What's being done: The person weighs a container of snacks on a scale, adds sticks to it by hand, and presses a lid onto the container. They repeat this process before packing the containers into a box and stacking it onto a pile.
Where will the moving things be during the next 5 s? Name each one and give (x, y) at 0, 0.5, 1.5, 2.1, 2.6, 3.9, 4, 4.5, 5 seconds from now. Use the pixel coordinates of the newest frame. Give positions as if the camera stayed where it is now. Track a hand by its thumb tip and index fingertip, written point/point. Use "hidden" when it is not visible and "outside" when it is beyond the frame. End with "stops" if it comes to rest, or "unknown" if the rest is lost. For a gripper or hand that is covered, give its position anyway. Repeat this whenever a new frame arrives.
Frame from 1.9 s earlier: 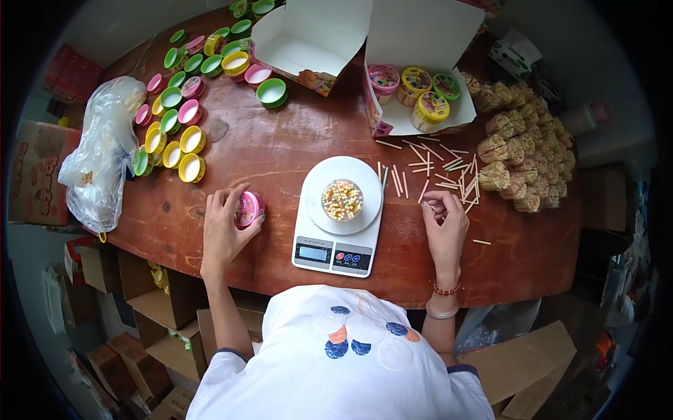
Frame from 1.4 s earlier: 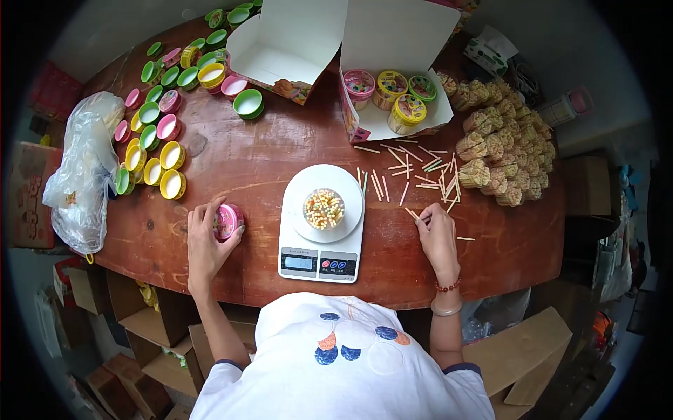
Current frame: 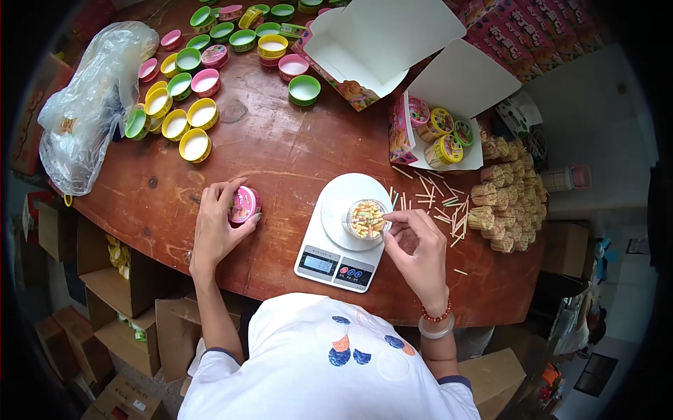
clear cup of snack sticks: (366, 219) (366, 219) (399, 254) (418, 239) (412, 266) (406, 150) stops
pink lid: (243, 204) (237, 205) (389, 249) (421, 223) (426, 265) (418, 136) stops
clear cup of snack sticks: (503, 241) (503, 241) (503, 241) (503, 241) (503, 241) (363, 225) stops
green lid: (304, 89) (304, 89) (304, 89) (304, 89) (304, 89) (304, 89) (304, 89) (257, 134) (280, 179)
left hand: (252, 218)/(243, 179) (246, 218)/(234, 179) (402, 266)/(411, 222) (447, 228)/(436, 210) (434, 280)/(456, 248) (317, 94)/(302, 77) (314, 103)/(291, 73) (276, 143)/(246, 114) (287, 197)/(278, 158)
right hand: (388, 235)/(389, 223) (384, 241)/(407, 202) (431, 240)/(396, 224) (463, 248)/(439, 225) (444, 245)/(422, 262) (353, 246)/(390, 211) (372, 243)/(413, 211) (441, 224)/(456, 216) (424, 225)/(444, 209)

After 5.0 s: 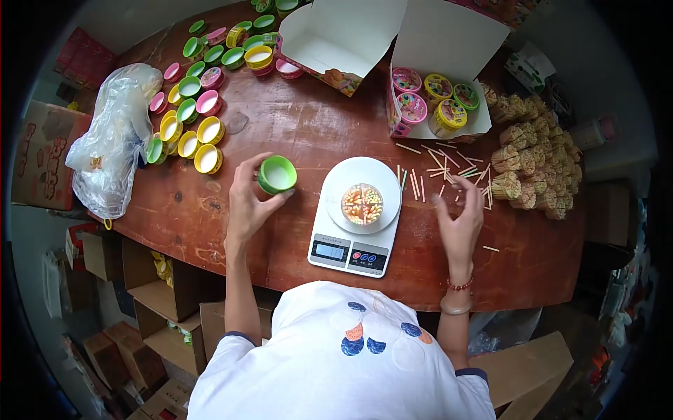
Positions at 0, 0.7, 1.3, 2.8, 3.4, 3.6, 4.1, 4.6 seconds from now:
clear cup of snack sticks: (362, 205) (403, 221) (429, 214) (452, 101) (470, 118) (478, 121) (455, 138) (455, 138)
green lid: (277, 174) (381, 203) (411, 198) (428, 78) (468, 96) (465, 105) (458, 124) (458, 124)
snack cup with yellow lid: (450, 117) (450, 117) (450, 117) (436, 112) (418, 116) stops
left hand: (286, 190)/(270, 156) (402, 217)/(388, 177) (427, 185)/(423, 186) (455, 92)/(445, 64) (486, 107)/(463, 83) (489, 119)/(474, 90) (405, 85)/(389, 64) (394, 71)/(391, 61)
right hand: (434, 200)/(453, 180) (397, 242)/(422, 208) (433, 224)/(458, 202) (458, 112)/(465, 117) (500, 120)/(499, 119) (494, 117)/(488, 119) (467, 121)/(471, 112) (464, 107)/(467, 108)

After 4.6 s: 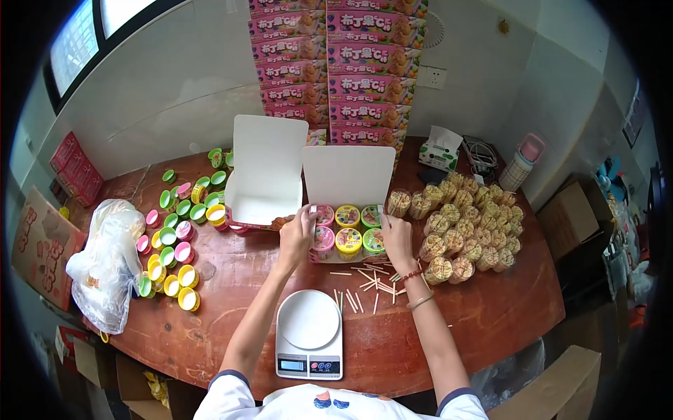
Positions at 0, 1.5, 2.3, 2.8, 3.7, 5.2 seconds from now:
pink cardboard snack box: (348, 224) (347, 231) (346, 232) (353, 221) (292, 132) (296, 127)
pink cardboard snack box: (265, 189) (265, 189) (265, 189) (265, 189) (151, 273) (191, 276)
left hand: (310, 217)/(309, 207) (322, 253)/(320, 227) (312, 244)/(305, 226) (281, 238)/(280, 202) (153, 291)/(149, 282) (203, 323)/(201, 315)
right hand: (376, 223)/(381, 222) (386, 252)/(388, 238) (371, 238)/(379, 228) (393, 231)/(384, 222) (316, 119)/(319, 128) (277, 169)/(259, 164)

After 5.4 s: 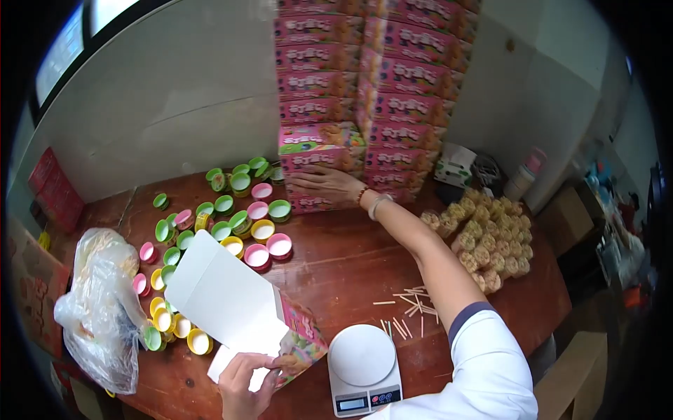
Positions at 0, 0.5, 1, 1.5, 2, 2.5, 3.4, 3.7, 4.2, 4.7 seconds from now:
pink cardboard snack box: (258, 325) (352, 256) stops
clear cup of snack sticks: hidden (494, 281) (499, 290) (374, 362) stops
pink lid: (257, 256) (257, 256) (257, 256) (254, 314) (271, 351) stops
pink snack stick: hidden hidden hidden hidden hidden hidden (413, 344) (392, 357) (408, 349) (390, 359)
left hand: (270, 371)/(270, 363) (376, 300)/(376, 292) (269, 262)/(243, 247) (270, 322)/(243, 303) (279, 354)/(261, 331) (421, 309)/(427, 299) (387, 349)/(389, 343) (368, 375)/(365, 368) (365, 362)/(365, 353) (365, 367)/(367, 355)
right hand: (313, 194)/(290, 186) (492, 275)/(515, 259) (486, 295)/(506, 279) (381, 377)/(399, 340) (440, 316)/(444, 303) (438, 317)/(441, 311) (427, 342)/(427, 337) (409, 356)/(409, 350) (402, 358)/(400, 350) (398, 360)/(395, 351)

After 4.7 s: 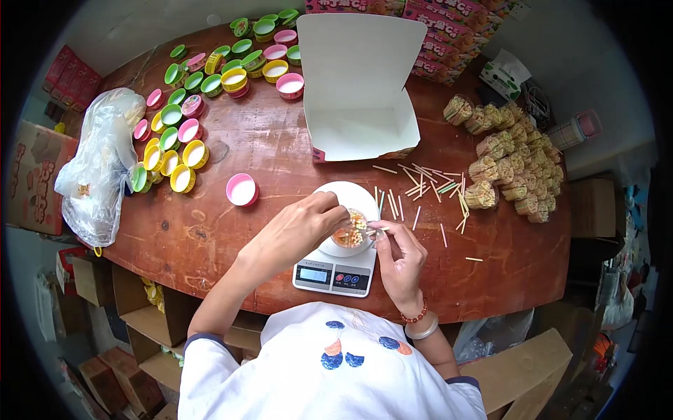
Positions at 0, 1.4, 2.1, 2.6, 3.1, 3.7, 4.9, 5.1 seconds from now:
pale yellow snack stick: (474, 259) (474, 259) (472, 259) (471, 259) (472, 255) (403, 233) hidden hidden
pink snack stick: (367, 231) (413, 231) hidden hidden hidden hidden hidden hidden
left hand: (336, 230)/(342, 215) (312, 239)/(318, 193) (255, 212)/(234, 181) (260, 185)/(255, 152) (397, 205)/(404, 198) (392, 199)/(402, 192) (324, 231)/(330, 219) (327, 240)/(333, 228)
right hand: (376, 237)/(376, 222) (416, 234)/(419, 231) (454, 235)/(471, 221) (474, 272)/(477, 262) (473, 263)/(475, 260) (420, 240)/(422, 236) (334, 248)/(350, 204) (328, 254)/(344, 214)

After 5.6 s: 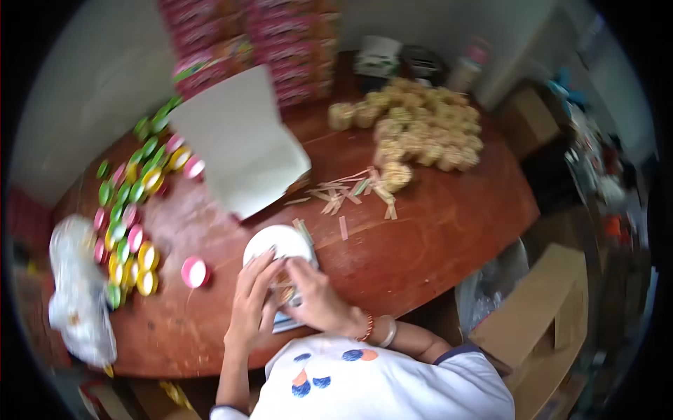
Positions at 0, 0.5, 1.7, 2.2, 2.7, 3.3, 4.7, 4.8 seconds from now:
clear cup of snack sticks: (283, 288) (279, 272) (281, 273) (281, 273) (281, 273) (281, 273) (284, 281) (285, 282)
pink lid: (196, 272) (196, 272) (226, 285) (206, 287) (198, 291) (196, 294) (258, 281) (258, 283)
pink snack stick: (343, 228) (343, 228) (343, 228) (335, 227) (269, 264) hidden hidden hidden
left hand: (272, 293)/(278, 262) (266, 278)/(246, 246) (236, 298)/(208, 271) (222, 299)/(191, 269) (213, 302)/(181, 276) (212, 304)/(179, 278) (266, 281)/(259, 257) (267, 285)/(257, 258)
right hand: (276, 297)/(278, 261) (270, 292)/(281, 248) (335, 234)/(341, 225) (342, 231)/(344, 228) (279, 265)/(274, 260) (324, 248)/(323, 234) (270, 301)/(271, 263) (275, 294)/(268, 268)

